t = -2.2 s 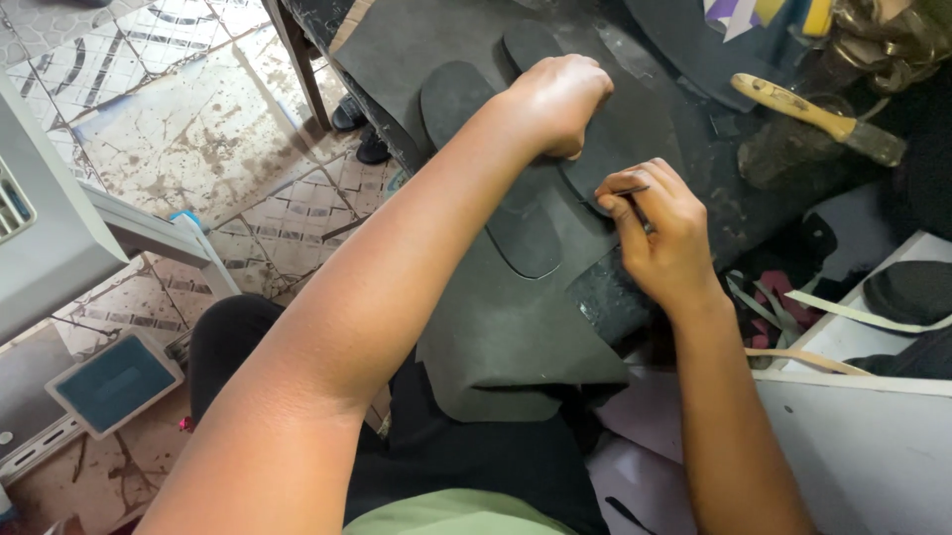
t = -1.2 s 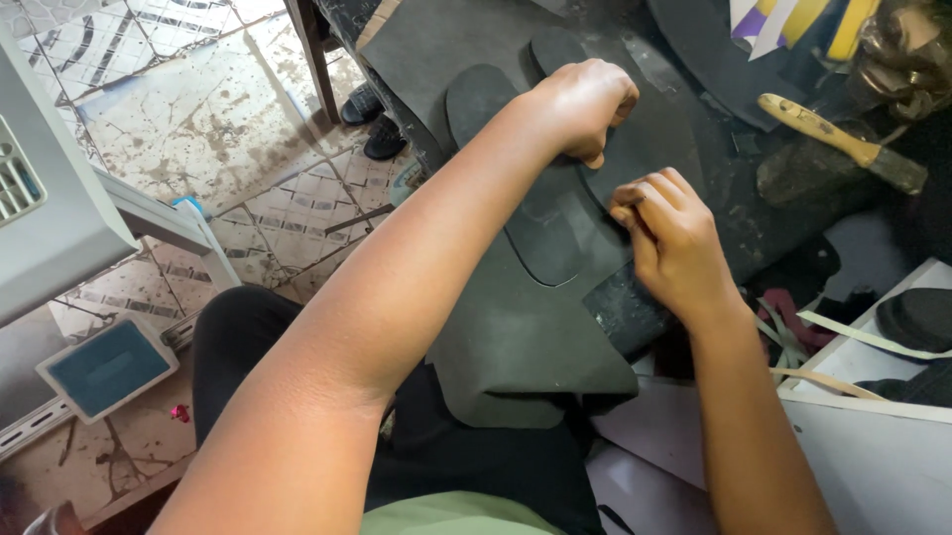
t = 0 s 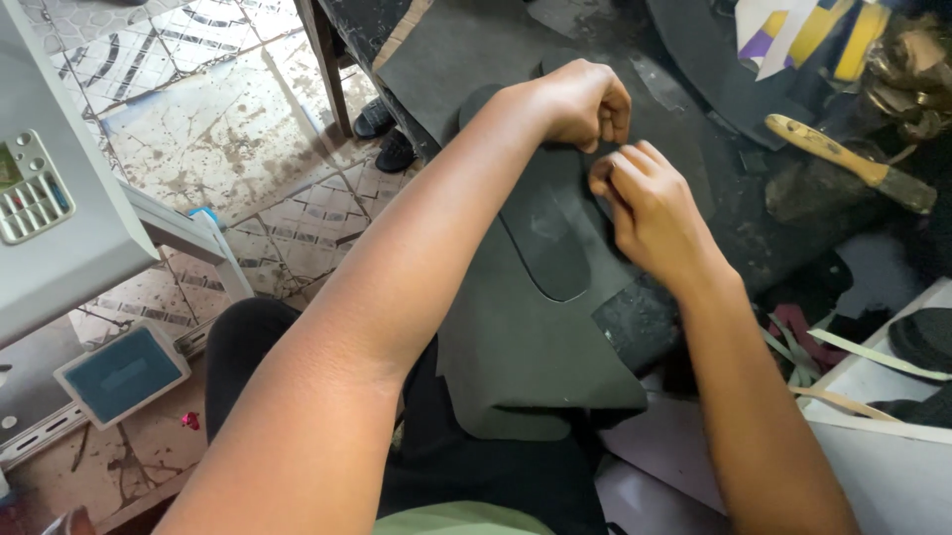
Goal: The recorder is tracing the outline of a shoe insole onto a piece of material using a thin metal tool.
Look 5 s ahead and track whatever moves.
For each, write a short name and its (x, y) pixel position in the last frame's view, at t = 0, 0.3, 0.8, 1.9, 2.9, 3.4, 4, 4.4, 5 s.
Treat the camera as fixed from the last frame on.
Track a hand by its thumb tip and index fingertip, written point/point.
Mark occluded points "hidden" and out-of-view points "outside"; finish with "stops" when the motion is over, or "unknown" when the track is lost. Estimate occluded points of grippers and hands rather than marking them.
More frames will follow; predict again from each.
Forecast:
thin metal tracing tool: (602, 172) (601, 168) (601, 166) (591, 139) (735, 51) (566, 96) (559, 84) (573, 115) (544, 51)
left hand: (579, 143)/(615, 138) (579, 147)/(618, 137) (585, 147)/(618, 133) (583, 132)/(607, 128) (643, 209)/(625, 155) (629, 200)/(618, 154) (647, 194)/(626, 163) (643, 207)/(637, 187) (641, 183)/(628, 150)
right hand: (608, 188)/(602, 184) (607, 181)/(602, 177) (605, 179)/(602, 175) (598, 154)/(596, 146) (765, 27)/(762, 36) (562, 120)/(563, 113) (568, 104)/(567, 99) (574, 137)/(573, 131) (546, 74)/(541, 66)

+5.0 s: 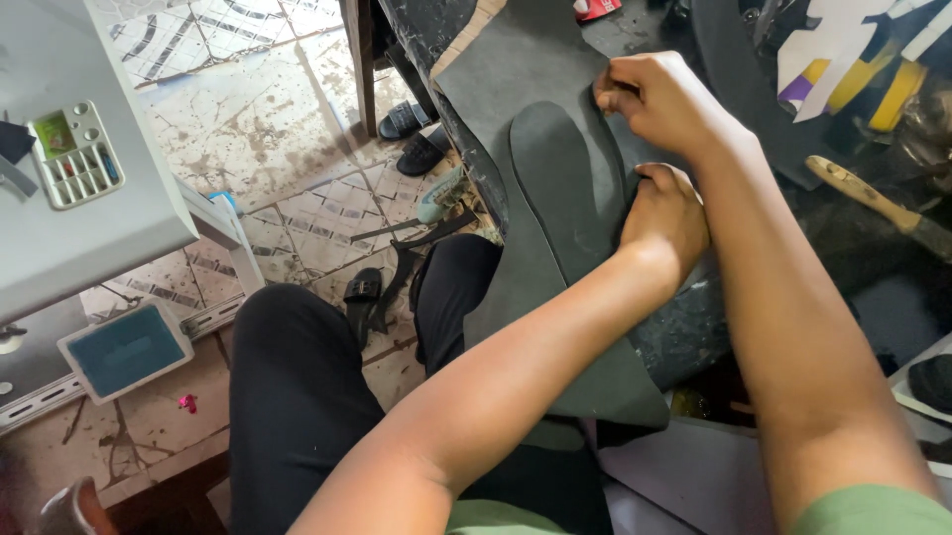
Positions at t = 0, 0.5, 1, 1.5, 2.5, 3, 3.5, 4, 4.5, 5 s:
thin metal tracing tool: (607, 79) (625, 101) (603, 60) (602, 56) (621, 84) (624, 79) (634, 96) (649, 107) (629, 86) (625, 73)
left hand: (681, 215)/(670, 182) (677, 221)/(669, 186) (680, 218)/(673, 182) (677, 219)/(672, 177) (686, 218)/(675, 193) (691, 216)/(679, 192) (687, 224)/(679, 199) stops
right hand: (605, 100)/(602, 92) (623, 123)/(620, 111) (593, 79)/(594, 71) (597, 73)/(595, 67) (615, 99)/(616, 88) (621, 99)/(616, 86) (628, 121)/(628, 107) (642, 139)/(638, 127) (626, 109)/(626, 98) (618, 100)/(617, 90)

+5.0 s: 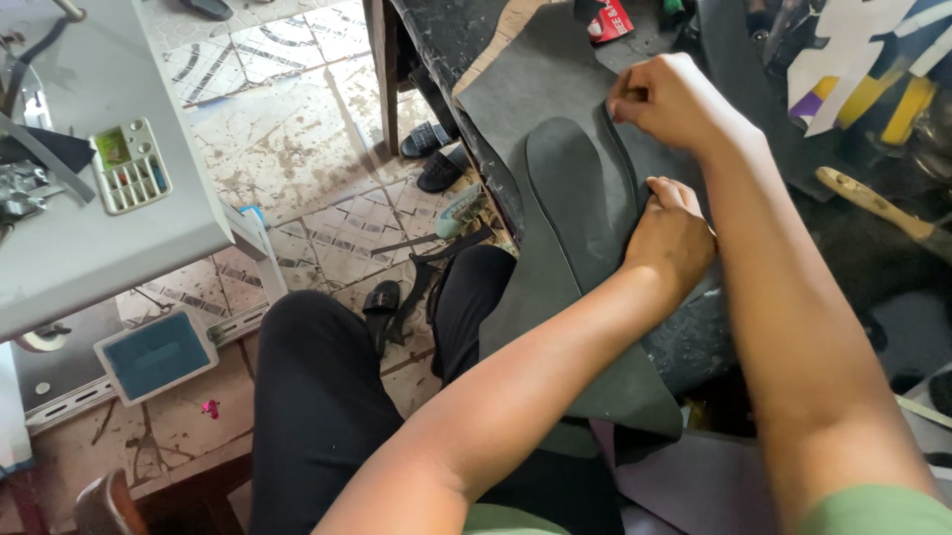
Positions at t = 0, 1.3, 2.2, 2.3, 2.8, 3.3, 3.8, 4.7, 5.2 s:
thin metal tracing tool: (622, 89) (786, 233) (648, 184) (646, 185) (663, 231) (697, 272) (769, 291) (741, 288) (743, 264)
left hand: (690, 235)/(676, 211) (653, 187)/(661, 187) (627, 183)/(639, 177) (629, 172)/(641, 174) (643, 175)/(656, 186) (651, 183)/(651, 178) (678, 240)/(670, 211) (675, 259)/(666, 221) (673, 255)/(668, 223)
right hand: (615, 114)/(615, 105) (758, 212)/(749, 227) (649, 204)/(649, 195) (652, 207)/(646, 196) (663, 235)/(659, 234) (690, 273)/(689, 273) (754, 285)/(753, 285) (724, 280)/(723, 283) (738, 258)/(735, 261)

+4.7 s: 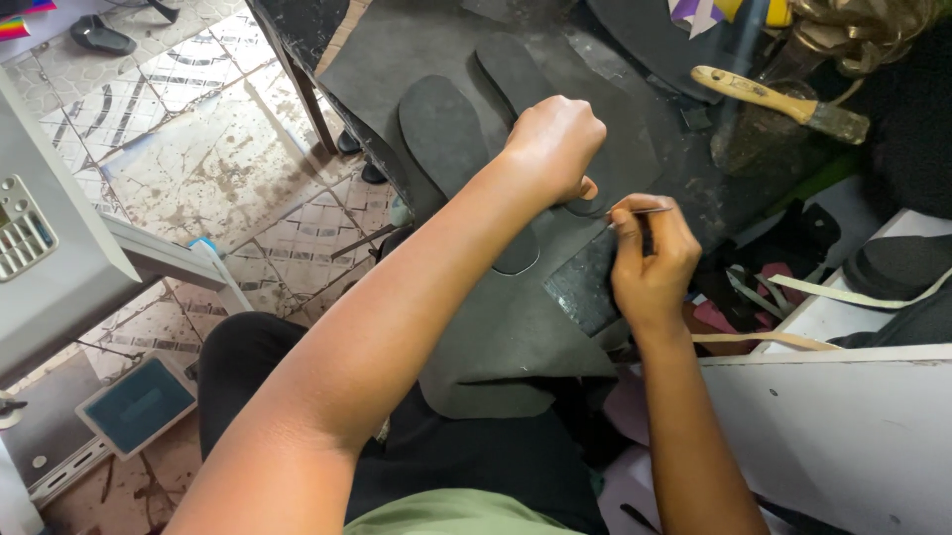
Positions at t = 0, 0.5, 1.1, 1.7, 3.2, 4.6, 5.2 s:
thin metal tracing tool: (640, 211) (644, 185) (652, 172) (650, 177) (564, 5) (647, 54) (635, 95)
left hand: (586, 196)/(569, 159) (584, 192)/(570, 160) (585, 193)/(569, 161) (584, 192)/(565, 165) (588, 186)/(570, 160) (582, 183)/(557, 157) (551, 172)/(556, 159)
right hand: (621, 207)/(623, 210) (638, 181)/(636, 184) (652, 157)/(651, 162) (642, 167)/(646, 168) (557, 24)/(559, 24) (649, 43)/(630, 62) (634, 88)/(617, 83)

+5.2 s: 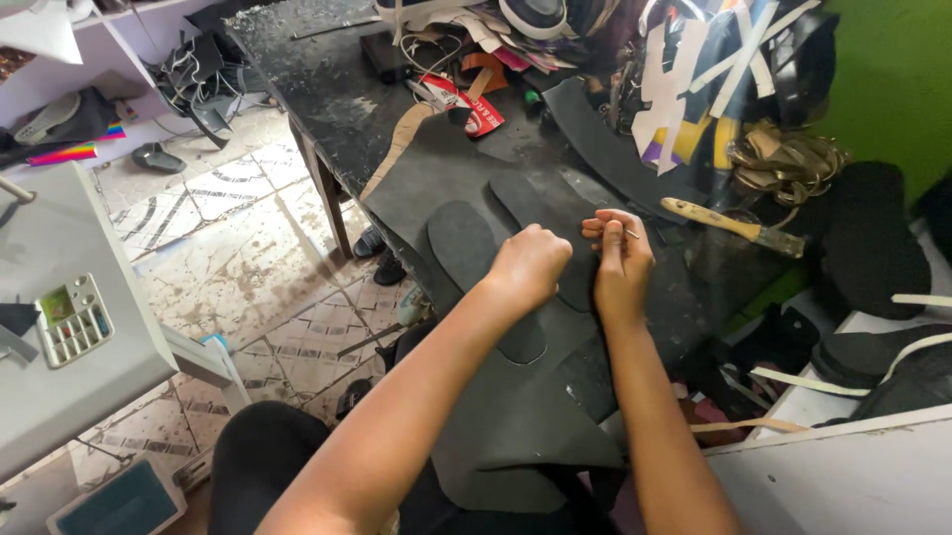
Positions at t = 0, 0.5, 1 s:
right hand: (612, 220)/(599, 214) (597, 229)/(598, 220) (586, 241)/(593, 226)

